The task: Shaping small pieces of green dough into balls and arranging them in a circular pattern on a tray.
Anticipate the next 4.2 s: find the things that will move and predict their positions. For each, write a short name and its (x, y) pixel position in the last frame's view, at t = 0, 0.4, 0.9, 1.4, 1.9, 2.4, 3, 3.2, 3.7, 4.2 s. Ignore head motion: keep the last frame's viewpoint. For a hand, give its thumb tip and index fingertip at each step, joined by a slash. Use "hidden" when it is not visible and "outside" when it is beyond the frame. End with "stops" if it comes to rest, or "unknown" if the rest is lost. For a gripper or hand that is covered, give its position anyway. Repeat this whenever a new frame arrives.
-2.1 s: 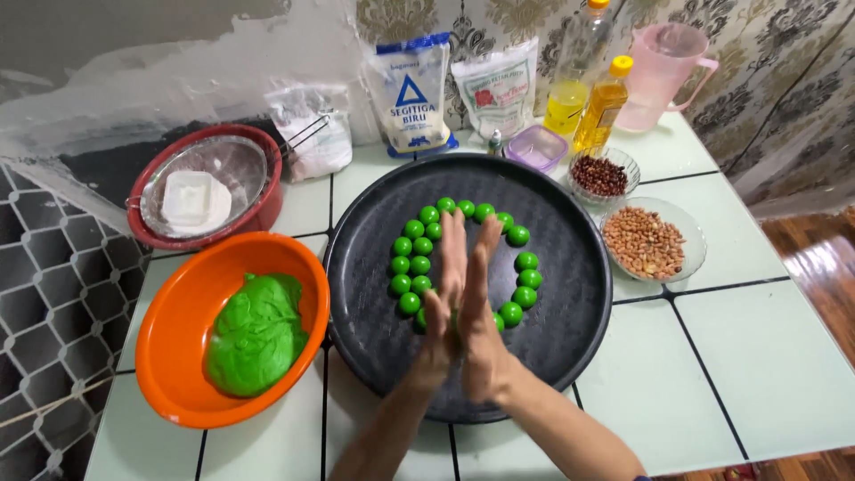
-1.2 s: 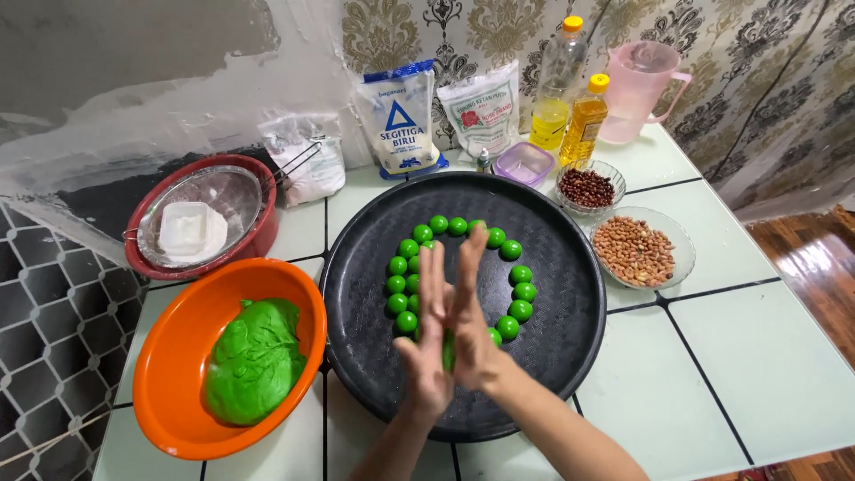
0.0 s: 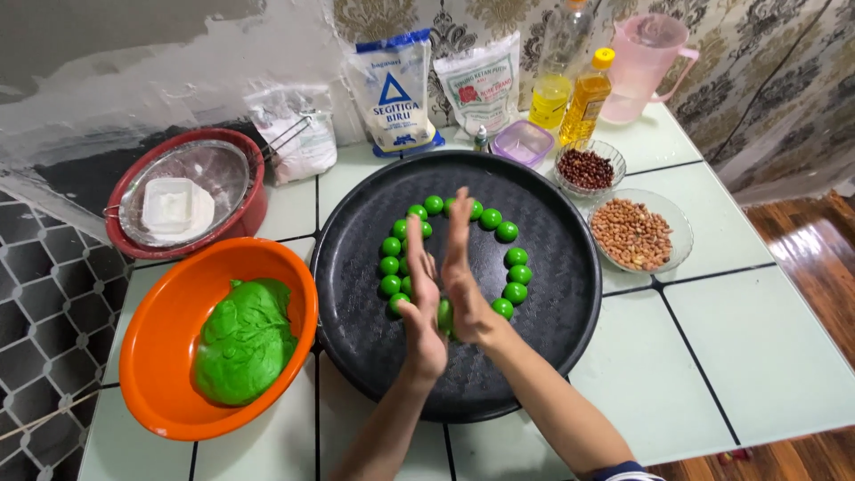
small piece of green dough: (445, 317) (421, 329) (431, 337) (427, 312) (423, 301) (385, 300) (434, 250) (445, 248) (454, 243) (433, 238)
left hand: (396, 304)/(409, 221) (339, 282)/(403, 223) (354, 287)/(419, 222) (352, 270)/(413, 207) (337, 260)/(400, 195) (300, 261)/(351, 194) (431, 248)/(423, 229) (441, 252)/(430, 230) (438, 247)/(431, 231) (438, 246)/(422, 225)
right hand: (474, 278)/(456, 188) (493, 282)/(471, 195) (435, 276)/(443, 213) (445, 257)/(464, 195) (427, 241)/(423, 198) (396, 302)/(402, 281) (440, 263)/(449, 221) (449, 251)/(457, 212) (465, 237)/(479, 208) (448, 252)/(444, 217)

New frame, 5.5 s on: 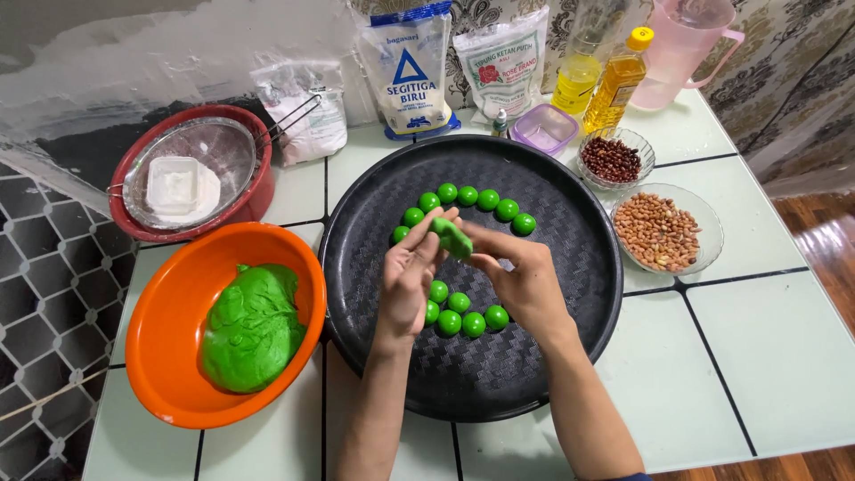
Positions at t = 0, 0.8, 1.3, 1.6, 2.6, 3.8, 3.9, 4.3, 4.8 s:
small piece of green dough: (452, 238) (456, 241) (461, 245) (453, 254) (432, 236) (448, 243) (460, 241) (450, 255) (442, 242)
left hand: (430, 233)/(441, 206) (448, 244)/(467, 225) (419, 265)/(472, 221) (476, 260)/(437, 211) (426, 239)/(424, 217) (420, 237)/(438, 213) (453, 254)/(454, 219) (441, 250)/(452, 241) (435, 237)/(446, 228)
right hand: (468, 258)/(453, 233) (461, 255)/(471, 211) (454, 260)/(476, 204) (464, 266)/(476, 209) (470, 241)/(480, 198) (468, 260)/(453, 230) (473, 252)/(474, 211) (459, 255)/(461, 221) (461, 253)/(459, 223)

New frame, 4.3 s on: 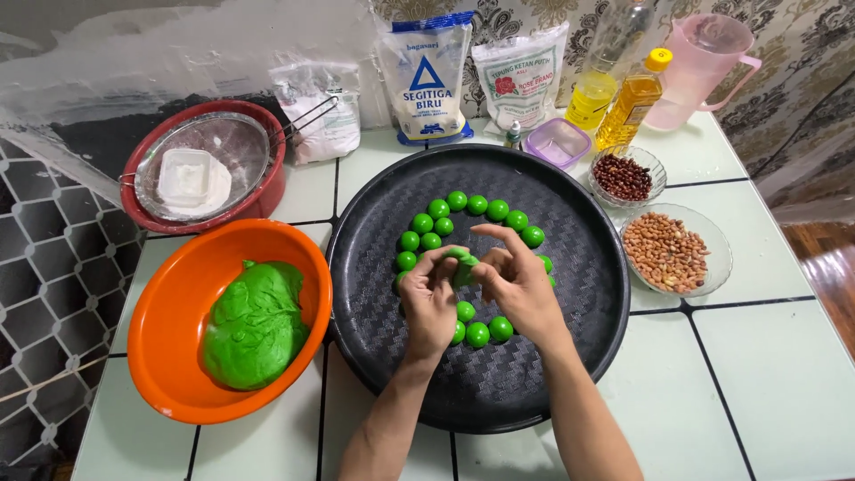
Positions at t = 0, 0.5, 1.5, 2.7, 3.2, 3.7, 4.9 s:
small piece of green dough: (462, 263) (455, 249) (454, 259) (467, 258) (418, 253) (398, 249) (499, 301)
left hand: (452, 258)/(464, 249) (448, 245)/(460, 236) (453, 255)/(464, 247) (473, 265)/(473, 237) (402, 238)/(430, 260) (389, 240)/(413, 242) (498, 299)/(498, 244)
right hand: (472, 264)/(475, 229) (473, 262)/(472, 231) (477, 261)/(485, 219) (479, 268)/(486, 223) (477, 270)/(469, 236) (471, 270)/(462, 240) (537, 281)/(513, 208)

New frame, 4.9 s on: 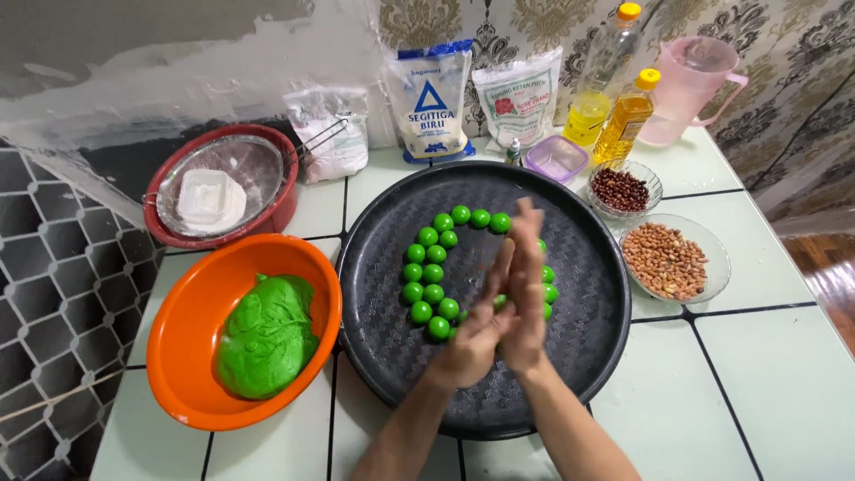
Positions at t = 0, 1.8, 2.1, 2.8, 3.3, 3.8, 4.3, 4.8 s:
small piece of green dough: (500, 303) (449, 352) (472, 325) (441, 270) (446, 261) (447, 255) (443, 263) (419, 262)
left hand: (499, 303)/(499, 252) (399, 319)/(425, 247) (444, 369)/(451, 264) (435, 259)/(463, 250) (431, 249)/(465, 247) (422, 248)/(452, 225) (466, 270)/(450, 234) (420, 252)/(446, 263)
right hand: (534, 281)/(511, 216) (492, 415)/(490, 308) (507, 256)/(499, 187) (513, 237)/(522, 198) (461, 280)/(475, 232) (464, 277)/(457, 262) (466, 296)/(473, 278) (464, 292)/(462, 273)

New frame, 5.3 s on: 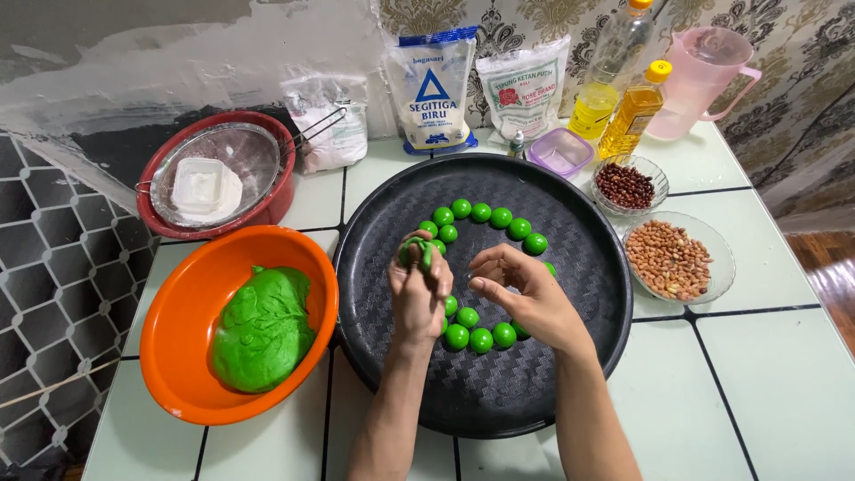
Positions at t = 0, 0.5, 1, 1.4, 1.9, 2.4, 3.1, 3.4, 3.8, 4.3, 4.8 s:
small piece of green dough: (418, 254) (424, 248) (409, 249) (398, 262) (420, 275) (420, 296) (421, 336) (421, 358) (424, 351) (427, 343) (429, 337)
left hand: (412, 243)/(432, 230) (405, 243)/(436, 236) (388, 243)/(415, 231) (354, 256)/(409, 269) (390, 246)/(413, 252) (459, 275)/(461, 228) (394, 304)/(420, 226) (346, 332)/(376, 225) (377, 290)/(391, 232) (366, 287)/(408, 225) (356, 275)/(424, 227)
right hand: (472, 282)/(467, 264) (474, 280)/(469, 263) (475, 280)/(470, 262) (477, 280)/(471, 262) (474, 279)/(469, 263) (486, 265)/(468, 194) (321, 312)/(383, 218) (432, 331)/(441, 232) (420, 347)/(430, 250) (410, 356)/(424, 250) (446, 336)/(455, 231)

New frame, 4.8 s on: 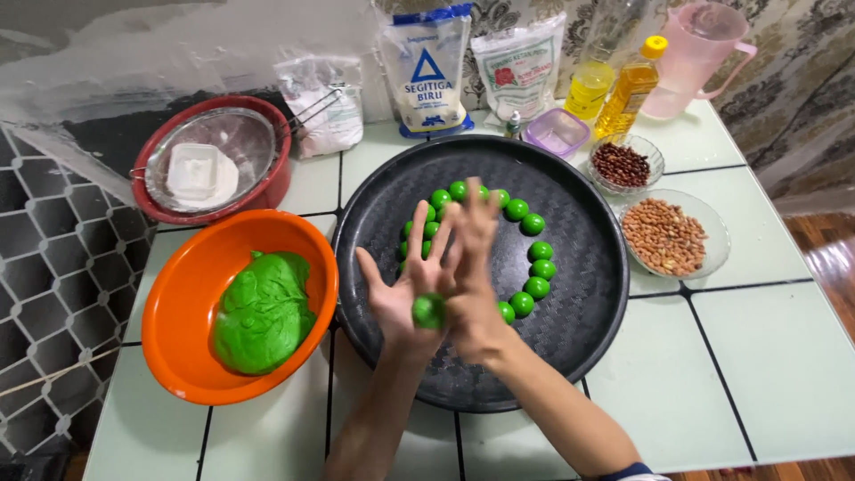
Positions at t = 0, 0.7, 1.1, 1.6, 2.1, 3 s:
small piece of green dough: (429, 311) (437, 315) (438, 322) (434, 302) (432, 281) (420, 259)
left hand: (354, 251)/(422, 203) (373, 272)/(421, 210) (368, 263)/(420, 209) (358, 255)/(427, 200) (355, 237)/(409, 180) (357, 225)/(423, 188)
right hand: (446, 303)/(453, 202) (435, 239)/(448, 188) (422, 246)/(439, 187) (468, 220)/(480, 160) (441, 236)/(434, 194) (421, 286)/(416, 265)

